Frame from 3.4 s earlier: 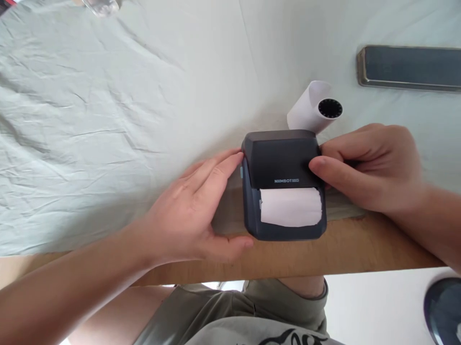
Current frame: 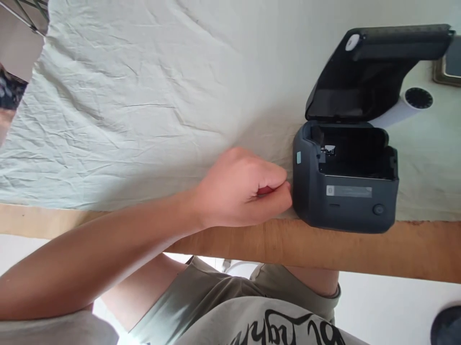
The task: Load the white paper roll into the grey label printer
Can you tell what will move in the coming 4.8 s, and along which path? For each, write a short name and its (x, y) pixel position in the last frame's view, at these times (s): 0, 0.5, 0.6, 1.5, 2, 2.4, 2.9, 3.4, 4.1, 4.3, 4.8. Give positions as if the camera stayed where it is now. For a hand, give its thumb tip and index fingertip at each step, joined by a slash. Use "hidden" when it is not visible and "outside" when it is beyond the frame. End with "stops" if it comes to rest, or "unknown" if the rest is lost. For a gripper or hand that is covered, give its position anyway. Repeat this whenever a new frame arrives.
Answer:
white paper roll with wide black core: (402, 108) (402, 108) (402, 108) (402, 108) (402, 108) (402, 108) (402, 108) (402, 108) (412, 69) (412, 70) (422, 72)
white paper roll with narrow core: hidden hidden hidden (442, 96) (438, 102) (446, 98) (450, 87) (458, 72) (448, 69) stops
left hand: (277, 181)/(248, 190) (274, 177)/(249, 188) (276, 176)/(250, 187) (281, 175)/(255, 189) (282, 176)/(257, 187) (278, 178)/(253, 191) (279, 176)/(254, 196) (280, 177)/(259, 199) (278, 180)/(253, 199) stops

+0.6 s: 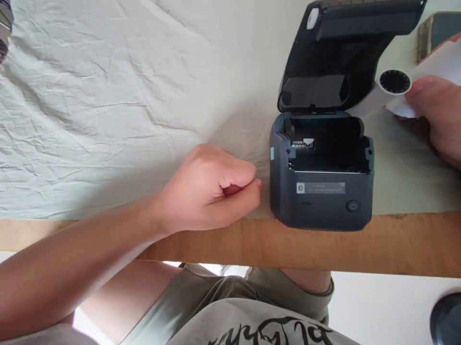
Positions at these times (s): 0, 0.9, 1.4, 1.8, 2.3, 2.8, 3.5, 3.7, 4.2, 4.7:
white paper roll with wide black core: (380, 94) (380, 94) (380, 94) (380, 94) (380, 94) (380, 94) (381, 104) (378, 102) (378, 103) (382, 104)
white paper roll with narrow core: hidden (418, 83) (417, 91) (424, 86) (428, 74) (432, 57) (422, 53) stops
left hand: (249, 178)/(215, 192) (254, 176)/(219, 194) (256, 177)/(223, 192) (251, 180)/(220, 195) (253, 177)/(222, 201) (255, 179)/(229, 204) (253, 182)/(225, 204) (252, 183)/(224, 205) stops

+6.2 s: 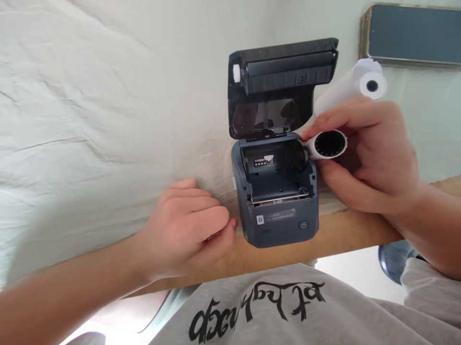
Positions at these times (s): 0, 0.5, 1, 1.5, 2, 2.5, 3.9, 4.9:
grey label printer: (276, 184) (276, 184) (276, 184) (275, 187) (277, 184) (278, 183) (268, 169) (269, 165)
white paper roll with wide black core: (326, 146) (327, 141) (295, 151) (278, 179) (280, 190) (288, 217) (280, 202) (280, 202)
left hand: (227, 208)/(199, 245) (224, 212)/(195, 247) (224, 214)/(198, 249) (246, 235)/(255, 197) (245, 238)/(259, 224) (240, 231)/(265, 222) (240, 222)/(222, 145) (246, 214)/(229, 144)
right hand: (315, 157)/(305, 139) (315, 151)/(313, 122) (287, 162)/(280, 157) (290, 198)/(295, 211) (281, 193)/(280, 155) (301, 168)/(346, 178) (316, 174)/(317, 175) (307, 169)/(324, 170)

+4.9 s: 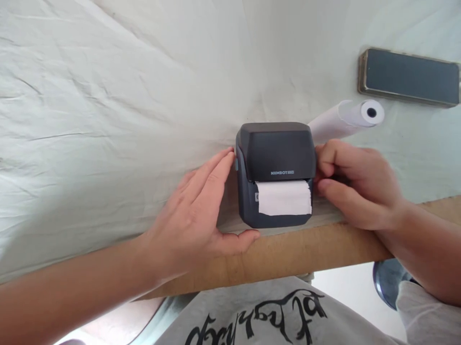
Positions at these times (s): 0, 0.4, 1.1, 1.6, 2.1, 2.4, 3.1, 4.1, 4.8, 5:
white paper roll with wide black core: (284, 196) (284, 196) (359, 133) (423, 81) (388, 85) stops
white paper roll with narrow core: (349, 119) (349, 119) (349, 119) (349, 119) (349, 119) (343, 117) (327, 139) (338, 143) (333, 140) (331, 141)
left hand: (251, 221)/(243, 151) (255, 225)/(247, 153) (255, 226)/(244, 154) (252, 224)/(243, 152) (251, 226)/(238, 152) (251, 225)/(237, 152) (251, 228)/(240, 150) (251, 226)/(238, 150) (252, 228)/(239, 150) (256, 230)/(240, 151)
right hand: (314, 180)/(330, 181) (308, 148)/(360, 154) unknown

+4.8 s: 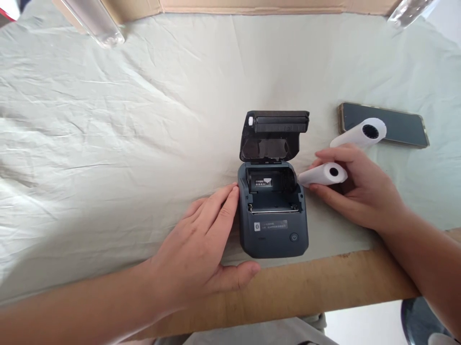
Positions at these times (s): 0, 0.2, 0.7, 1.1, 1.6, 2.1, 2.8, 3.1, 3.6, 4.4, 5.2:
white paper roll with narrow core: (323, 174) (322, 175) (345, 156) (277, 188) (281, 206) (283, 229) stops
left hand: (254, 257)/(242, 183) (257, 259)/(243, 183) (258, 255)/(243, 186) (254, 253)/(245, 185) (248, 257)/(273, 235) (247, 257)/(267, 241) (248, 252)/(254, 192) (258, 253)/(247, 186) (260, 259)/(254, 187) (258, 251)/(249, 191) (258, 250)/(250, 193)
right hand: (310, 181)/(304, 160) (309, 184)/(302, 164) (327, 174)/(340, 163) (281, 188)/(279, 193) (313, 186)/(298, 169) (305, 192)/(287, 152) (286, 200)/(270, 167) (303, 187)/(279, 164) (291, 191)/(277, 161) (292, 220)/(284, 166) (308, 189)/(331, 154)

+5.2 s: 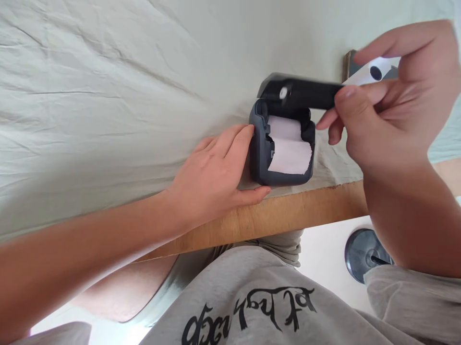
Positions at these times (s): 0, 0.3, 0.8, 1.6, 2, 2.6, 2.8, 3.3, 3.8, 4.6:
white paper roll with wide black core: (369, 74) (369, 74) (369, 74) (369, 74) (357, 81) (349, 86) (352, 84) (339, 88) (317, 94) (288, 121)
white paper roll with narrow core: (287, 139) (286, 134) (300, 122) (323, 102) (326, 104) stops
right hand: (335, 88)/(350, 70) (278, 133)/(278, 123) unknown

